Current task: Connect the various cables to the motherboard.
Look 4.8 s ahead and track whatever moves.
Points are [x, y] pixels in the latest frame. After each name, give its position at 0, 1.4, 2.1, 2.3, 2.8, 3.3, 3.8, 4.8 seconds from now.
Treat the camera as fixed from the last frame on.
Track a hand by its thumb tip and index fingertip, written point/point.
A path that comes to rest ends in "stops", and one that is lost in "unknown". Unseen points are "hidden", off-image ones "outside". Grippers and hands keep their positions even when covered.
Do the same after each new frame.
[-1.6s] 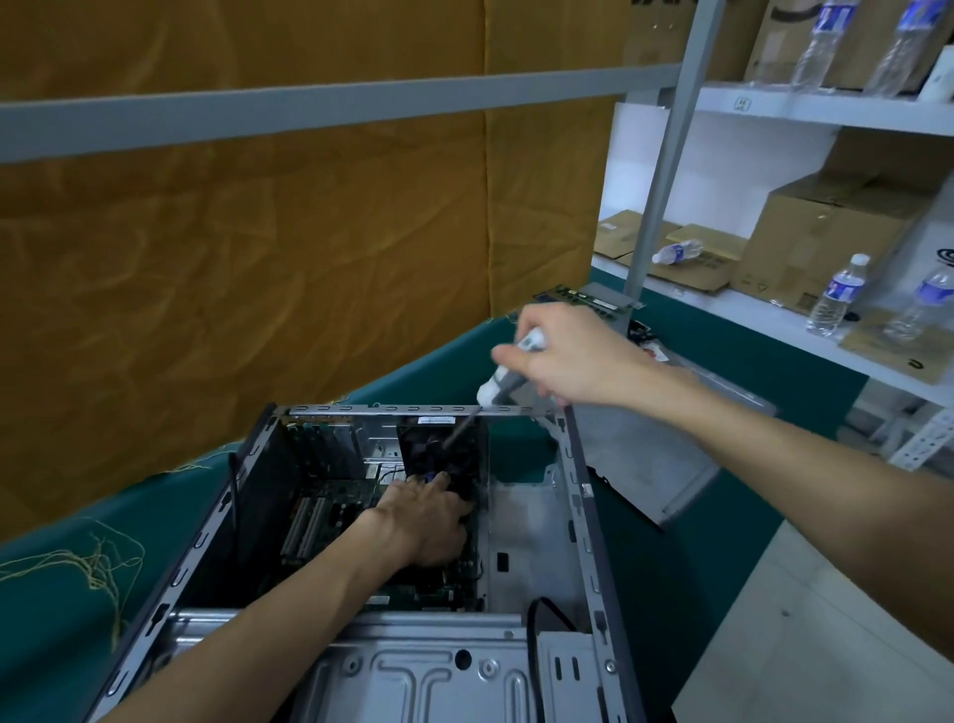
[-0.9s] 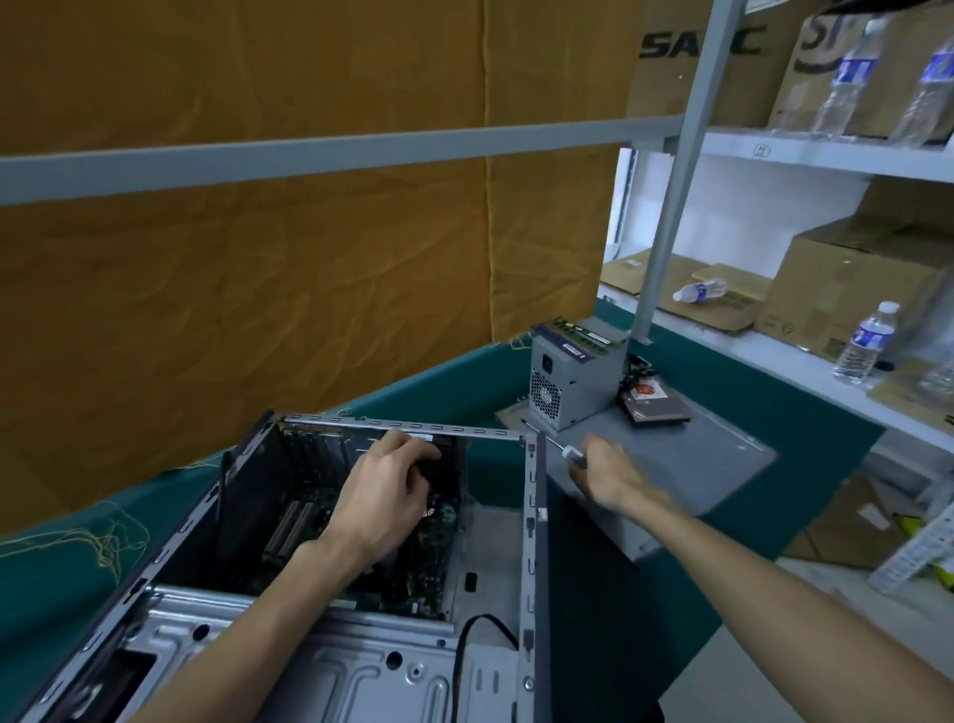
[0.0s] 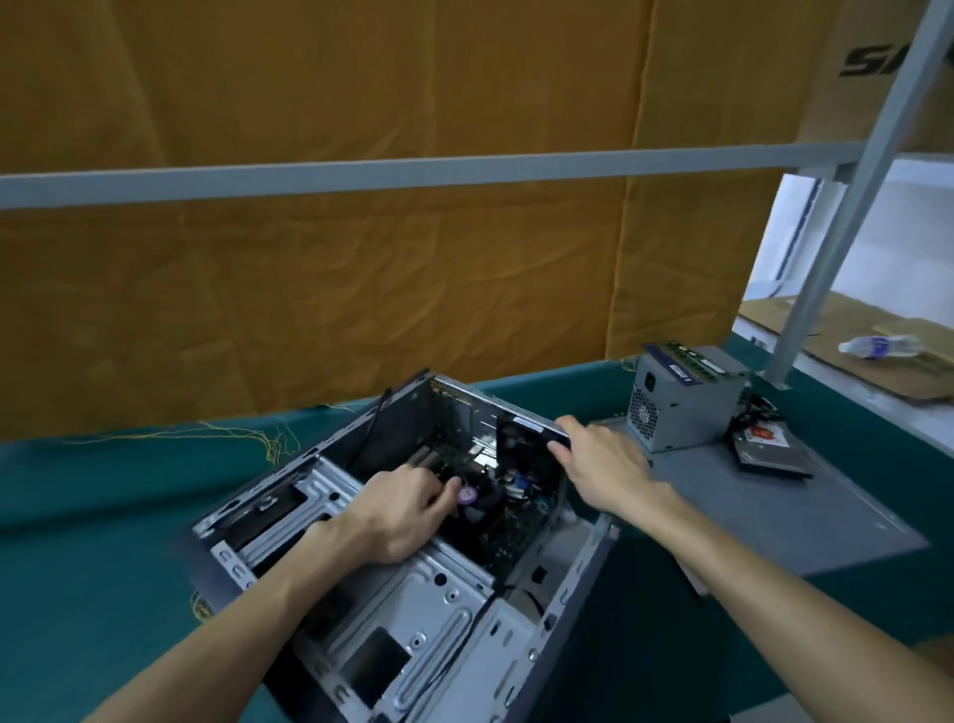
open computer case with motherboard: [417, 544] [440, 537] [455, 515] stops
long black cable with white tag: [371, 422] [371, 422] [371, 422] [371, 422] [371, 422] [371, 422] [371, 422] [554, 430]
thin black cable: [480, 614] [480, 614] [480, 614] [480, 614] [427, 488] [381, 379] [487, 374] [510, 413]
left hand: [461, 474]/[411, 512] [438, 449]/[455, 388] [484, 424]/[506, 396] [498, 428]/[522, 402] [404, 399]/[403, 381] [408, 408]/[404, 387] [505, 398]/[508, 433] [538, 420]/[553, 400]
right hand: [552, 435]/[561, 424] [553, 408]/[551, 394] [599, 449]/[591, 443] [617, 469]/[605, 457] [554, 446]/[567, 419] [548, 447]/[563, 413] [527, 376]/[549, 384] [538, 438]/[537, 414]

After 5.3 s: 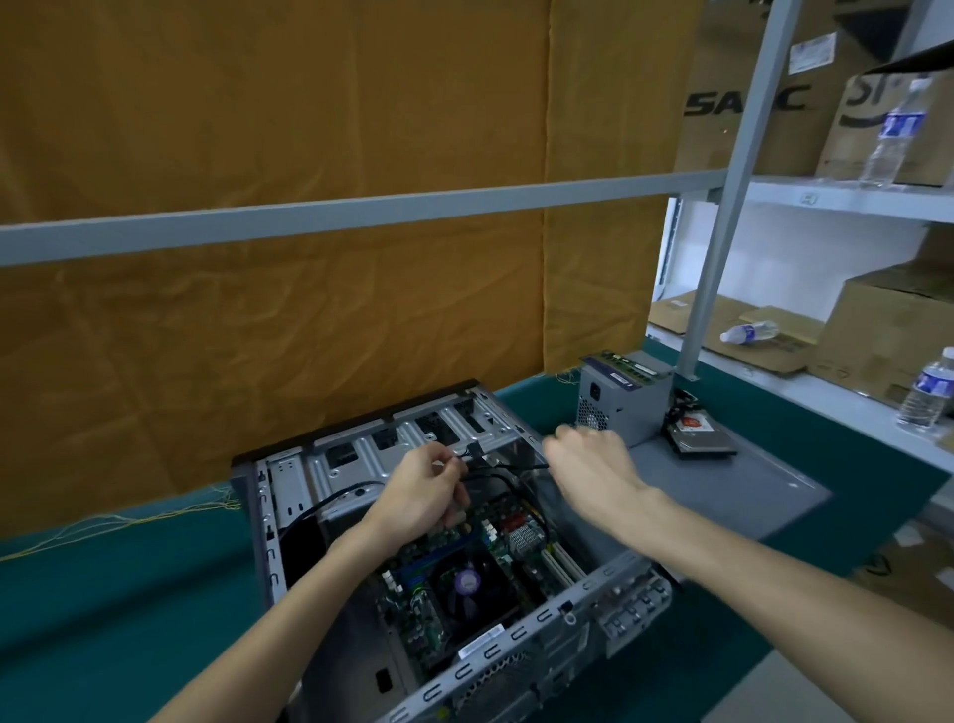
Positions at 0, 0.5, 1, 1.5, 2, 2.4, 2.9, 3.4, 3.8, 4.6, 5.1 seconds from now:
long black cable with white tag: [522, 468] [472, 480] [523, 527] [507, 506] [508, 460] [528, 445] [512, 444] [504, 453] [512, 442] [525, 531] [526, 528]
black cable with yellow connector: hidden hidden hidden [528, 562] [511, 546] [503, 544] [492, 540] [426, 596] stops
thin black cable: [350, 487] [397, 483] [354, 494] hidden hidden hidden hidden hidden hidden hidden hidden
left hand: [456, 456]/[461, 471] [397, 472]/[403, 485] [463, 500]/[462, 517] [484, 502]/[499, 513] [472, 482]/[455, 523] [508, 480]/[510, 500] [487, 491]/[483, 488] [435, 526]/[442, 496] [509, 445]/[523, 448] [511, 451]/[532, 451] [513, 448]/[535, 441]
right hand: [573, 468]/[558, 456] [460, 443]/[474, 446] [504, 505]/[511, 508] [515, 499]/[510, 495] [534, 433]/[525, 413] [545, 413]/[555, 416] [528, 425]/[535, 429] [508, 441]/[515, 444] [519, 452]/[519, 447] [521, 454]/[518, 442] [526, 438]/[523, 422]

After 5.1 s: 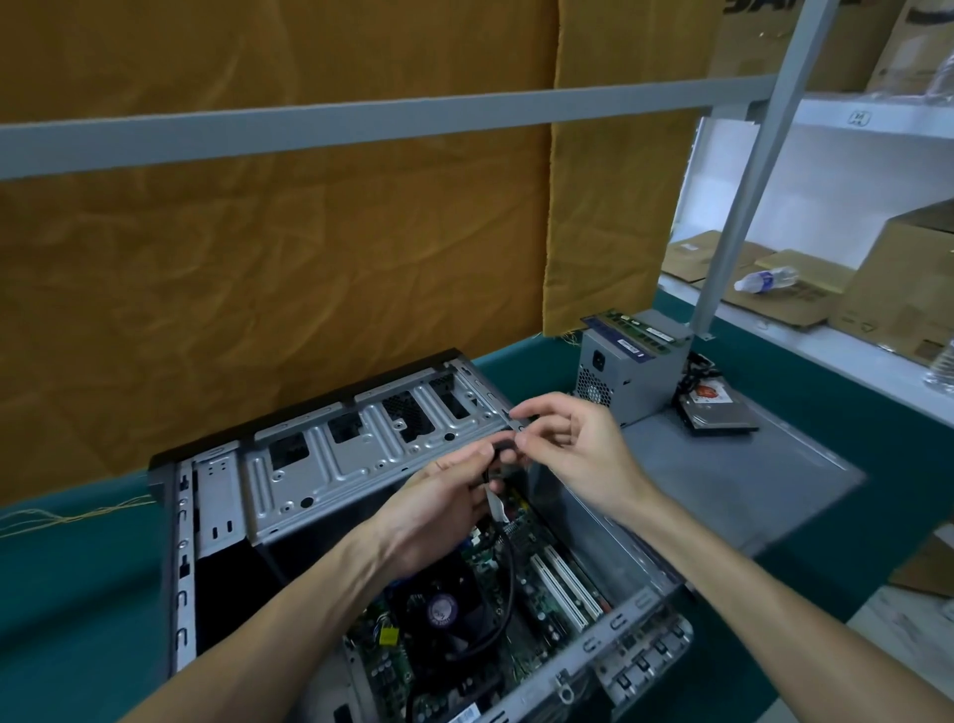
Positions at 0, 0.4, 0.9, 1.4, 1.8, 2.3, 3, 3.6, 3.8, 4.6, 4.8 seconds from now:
long black cable with white tag: [511, 559] [516, 563] [538, 576] stops
left hand: [497, 449]/[525, 437] [500, 451]/[529, 441] [490, 482]/[495, 472] [497, 475]/[504, 466] [506, 472]/[511, 465] [514, 472]/[511, 468] stops
right hand: [514, 435]/[510, 416] [512, 435]/[507, 421] [530, 429]/[521, 427] [551, 429]/[534, 422] [543, 434]/[533, 428] [534, 437]/[531, 429] [532, 438]/[531, 431] [533, 438]/[533, 428] [533, 438]/[533, 428] [532, 438]/[528, 436] [532, 440]/[528, 436]

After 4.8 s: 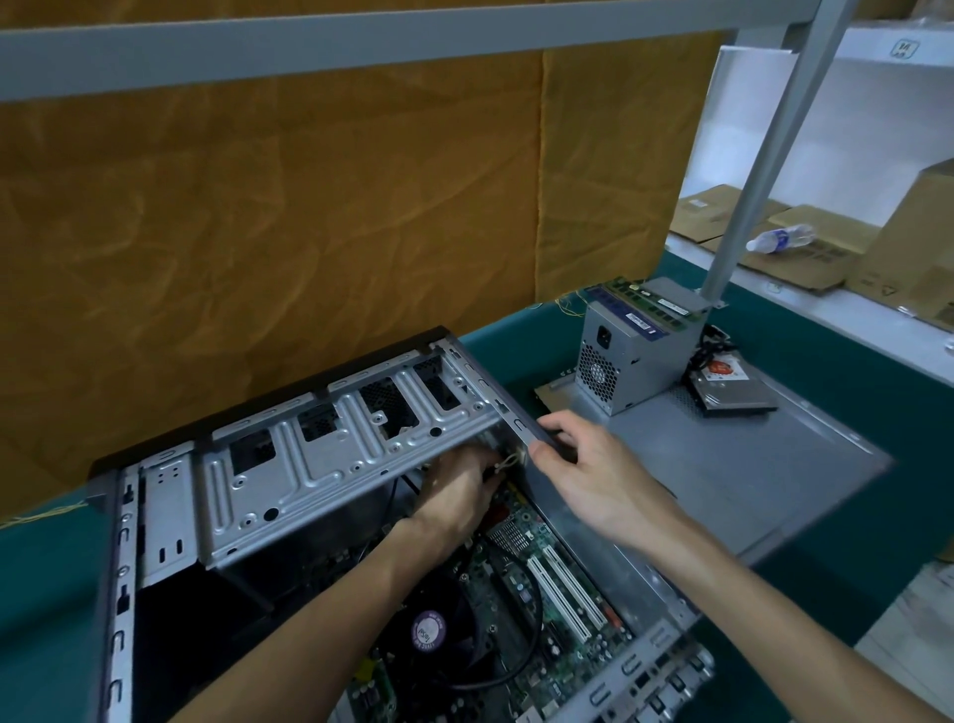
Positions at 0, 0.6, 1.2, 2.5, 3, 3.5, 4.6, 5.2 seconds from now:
left hand: [504, 469]/[510, 465] [494, 458]/[500, 444] [503, 472]/[506, 460] [497, 471]/[508, 463] [497, 470]/[504, 469] [510, 468]/[508, 457] [511, 465]/[514, 463] [507, 466]/[513, 454]

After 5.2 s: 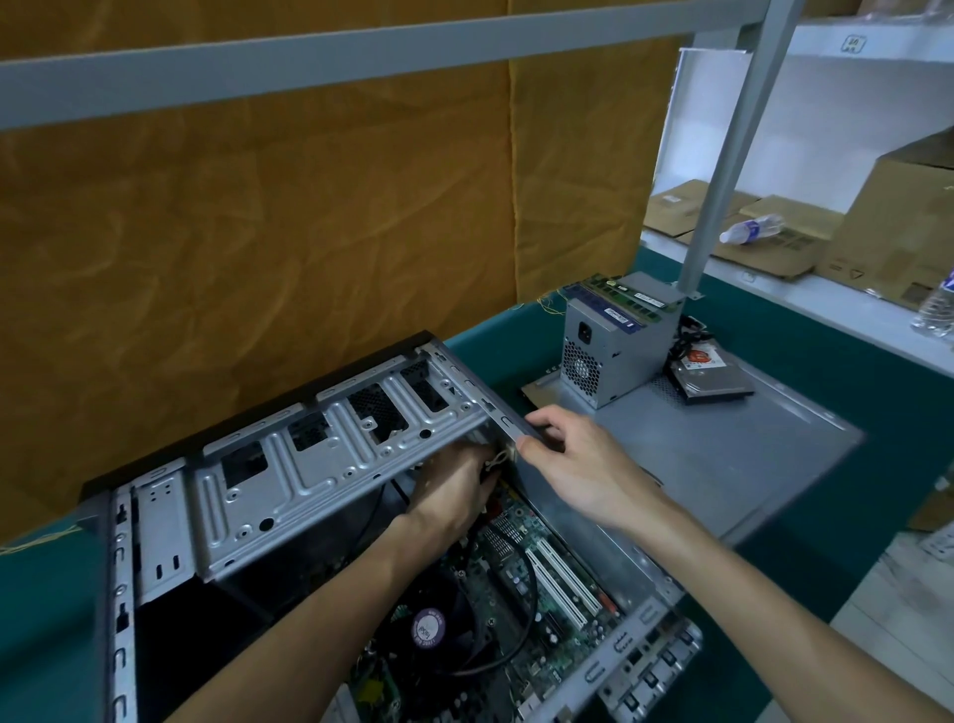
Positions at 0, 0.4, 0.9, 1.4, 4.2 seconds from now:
left hand: [497, 464]/[503, 452] [494, 474]/[490, 449] [493, 487]/[495, 468] [478, 475]/[501, 458] [472, 487]/[501, 451]
right hand: [518, 433]/[515, 425] [517, 433]/[517, 419] [516, 432]/[516, 418] [517, 433]/[517, 422] [520, 466]/[534, 429]

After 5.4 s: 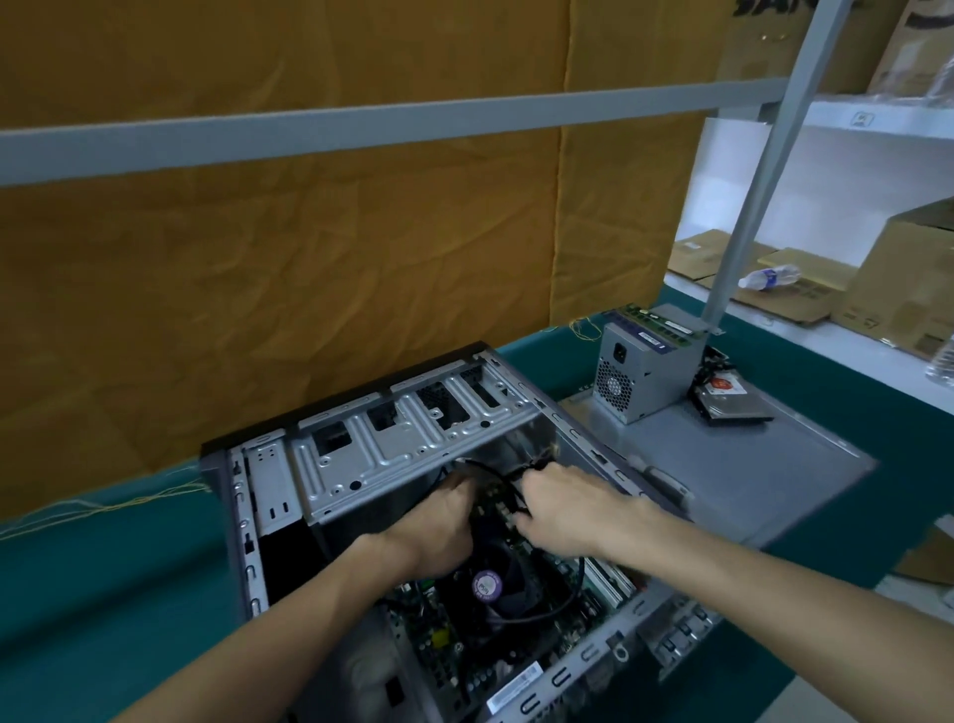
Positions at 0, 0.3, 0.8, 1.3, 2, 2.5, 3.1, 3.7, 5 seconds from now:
long black cable with white tag: [577, 581] [550, 548] [569, 558] [577, 553] [618, 560] [632, 559] [634, 566] [623, 547] [623, 547]
thin black cable: hidden [417, 497] [413, 517] [414, 517] [415, 512] [402, 516] [381, 513] hidden hidden
left hand: [458, 522]/[483, 484] [412, 551]/[426, 539] [399, 606]/[404, 622] [380, 587]/[409, 584] [376, 564]/[389, 564] [370, 596]/[372, 556] [355, 586]/[352, 600] [433, 532]/[430, 498] [507, 480]/[541, 453]
right hand: [524, 511]/[542, 511] [510, 481]/[502, 470] [520, 497]/[512, 504] [522, 527]/[496, 521] [506, 516]/[500, 519] [520, 510]/[498, 522] [473, 504]/[498, 517] [547, 429]/[527, 439] [558, 411]/[563, 437]

